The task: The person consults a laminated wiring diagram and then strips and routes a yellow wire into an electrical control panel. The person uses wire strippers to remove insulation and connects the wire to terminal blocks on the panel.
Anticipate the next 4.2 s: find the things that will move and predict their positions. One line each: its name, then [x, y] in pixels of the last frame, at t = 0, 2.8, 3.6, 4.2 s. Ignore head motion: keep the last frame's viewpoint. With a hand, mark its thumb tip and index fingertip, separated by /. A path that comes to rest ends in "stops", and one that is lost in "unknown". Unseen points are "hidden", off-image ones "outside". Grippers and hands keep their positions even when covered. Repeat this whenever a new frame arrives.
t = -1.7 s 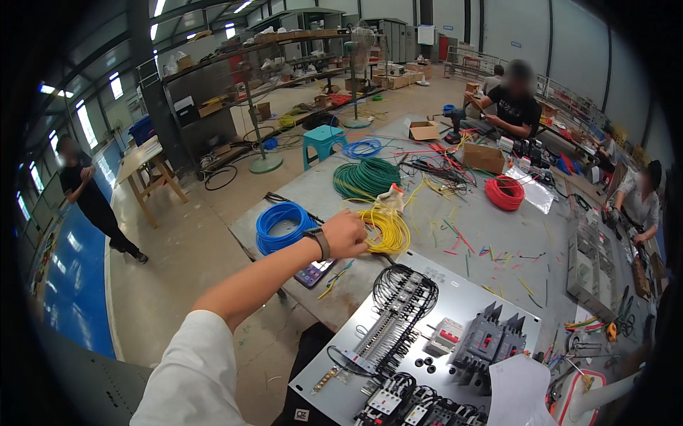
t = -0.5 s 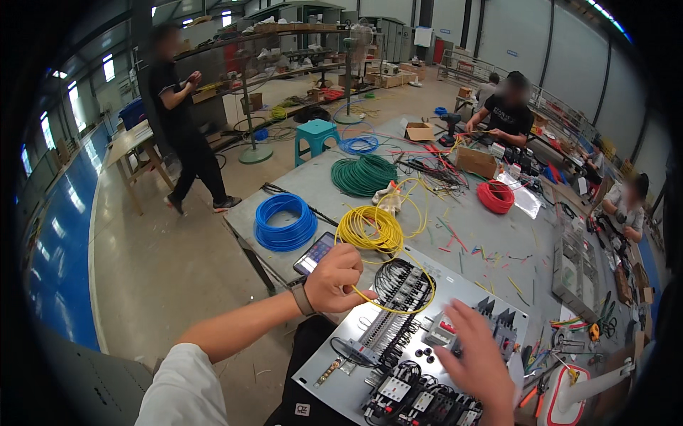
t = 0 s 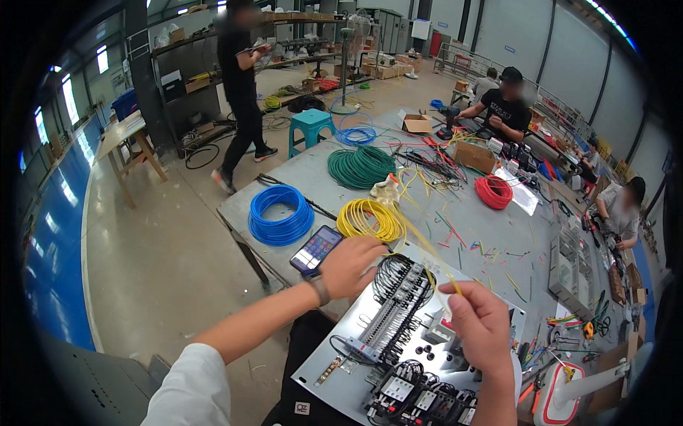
yellow wire: [432, 250] [528, 287] [541, 341] [542, 380]
left hand: [372, 266]/[383, 243] [366, 209]/[366, 205] [335, 216]/[344, 224] [243, 178]/[244, 170]

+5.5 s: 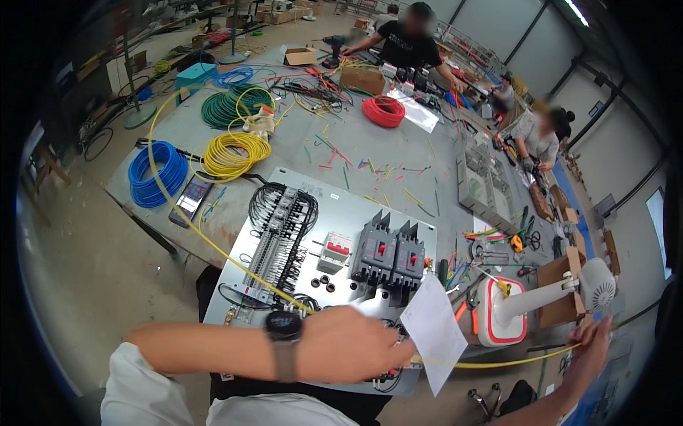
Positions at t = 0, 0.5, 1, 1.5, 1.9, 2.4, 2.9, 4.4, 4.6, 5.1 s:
yellow wire: [283, 295] [354, 405] [378, 390] [424, 387] [403, 379] [353, 371] [356, 381] [361, 375] [342, 367] [311, 303]
left hand: [393, 362]/[387, 349] [310, 410]/[300, 403] [355, 403]/[342, 404] [303, 418]/[297, 417] [255, 394]/[252, 391] [316, 394]/[315, 381] [319, 396]/[322, 390] [318, 369]/[332, 357] [292, 362]/[299, 344] [224, 267]/[228, 257]
right hand: [610, 316]/[585, 337] [469, 319]/[457, 337] [470, 332]/[441, 359] [529, 323]/[511, 341] [531, 315]/[516, 328] [448, 323]/[423, 342] [385, 375]/[395, 368] [418, 376]/[421, 371] [441, 372]/[444, 367] [479, 365]/[477, 362]

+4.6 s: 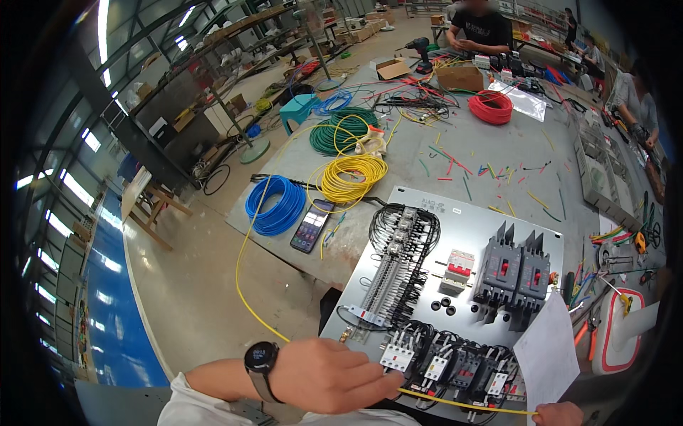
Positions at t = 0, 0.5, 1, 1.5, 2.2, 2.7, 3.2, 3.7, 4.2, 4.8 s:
yellow wire: [438, 399] [426, 329] [411, 338] [427, 394] [414, 340] [427, 317] [433, 304] [427, 298] stops
left hand: [386, 390]/[397, 374] [338, 295]/[343, 285] [336, 232]/[332, 225] [399, 397]/[396, 380] [397, 351]/[398, 349] [406, 336]/[414, 328] [415, 323]/[419, 314] [406, 321]/[410, 314] stops
right hand: [536, 413]/[541, 407] [579, 403]/[579, 399] [567, 400]/[571, 396] [461, 408]/[472, 401] [535, 391]/[544, 382] [482, 378]/[491, 367] [480, 376]/[488, 365] [479, 377]/[487, 366] [480, 377]/[488, 366] [485, 376]/[497, 362]

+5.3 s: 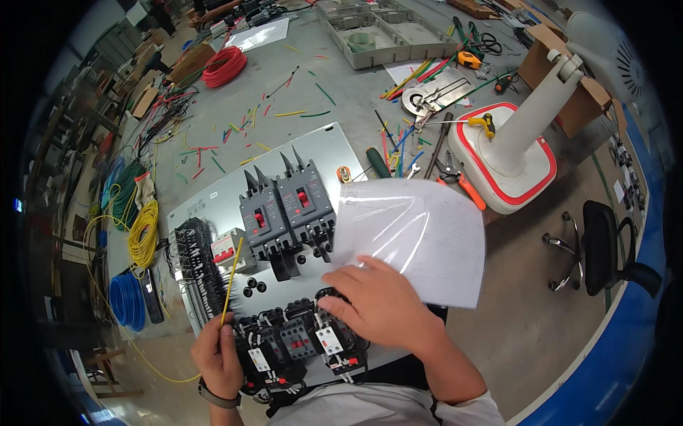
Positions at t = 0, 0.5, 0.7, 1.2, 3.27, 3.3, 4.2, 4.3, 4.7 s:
laminated wiring diagram: [410, 240] [415, 220] [414, 222] [412, 216] stops
right hand: [324, 305]/[333, 281] [331, 273]/[346, 259] [337, 293]/[346, 279] [449, 293]/[441, 294] [426, 270]/[426, 271] [427, 270]/[426, 271] [445, 272]/[434, 270] [442, 275]/[432, 275] [444, 280]/[437, 291]

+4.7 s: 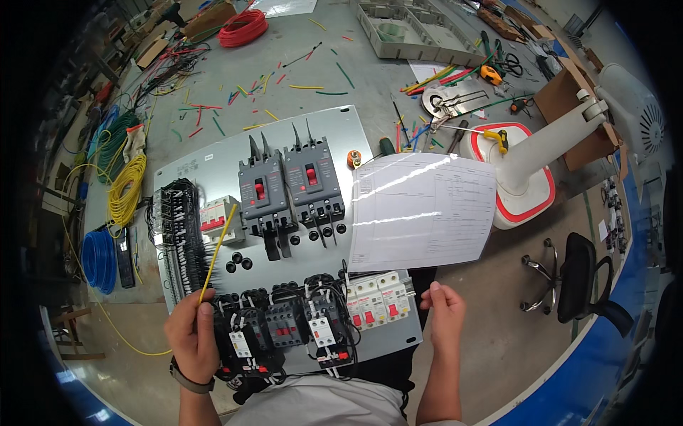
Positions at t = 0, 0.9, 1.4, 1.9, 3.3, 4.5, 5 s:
yellow wire: [209, 274] [244, 311] [278, 386] [201, 364] [256, 386] [188, 384] [191, 378]
left hand: [204, 305]/[208, 295] [224, 332]/[225, 308] [243, 404]/[241, 382] [129, 372]/[113, 352] [238, 396]/[214, 394] [101, 336]/[86, 329] [94, 358]/[91, 335]
right hand: [433, 283]/[424, 293] [428, 308]/[428, 294] [338, 371]/[335, 360] [418, 322]/[420, 320] [301, 386]/[298, 383] [370, 352]/[372, 343] [329, 350]/[329, 344]

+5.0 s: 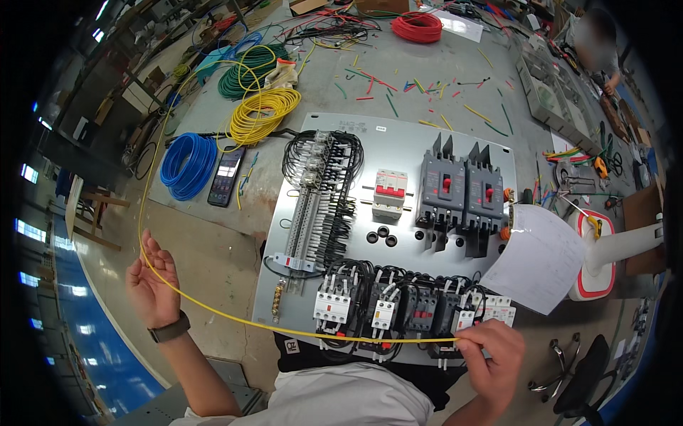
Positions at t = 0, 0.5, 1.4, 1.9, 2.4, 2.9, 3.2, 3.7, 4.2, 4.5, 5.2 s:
yellow wire: [288, 331] [309, 339] [277, 299] [331, 295] [441, 15] [446, 43] [447, 37] [444, 27] [367, 75] [300, 203] [355, 256]
left hand: [136, 256]/[144, 231] [267, 332]/[241, 314] [169, 247]/[200, 193] [269, 272]/[228, 177] [410, 187]/[391, 109] [400, 202]/[383, 145] [387, 187]/[378, 140] [383, 186]/[379, 144] [338, 161]/[326, 142] [263, 227]/[264, 226] [317, 259]/[318, 252]
right hand: [456, 341]/[461, 335] [411, 344]/[414, 338] [405, 349]/[406, 341] [417, 334]/[414, 323] [388, 230]/[383, 223] [393, 230]/[388, 225] [399, 231]/[396, 229] [394, 228]/[387, 213] [382, 229]/[384, 226] [398, 214]/[398, 209] [447, 210]/[448, 201]

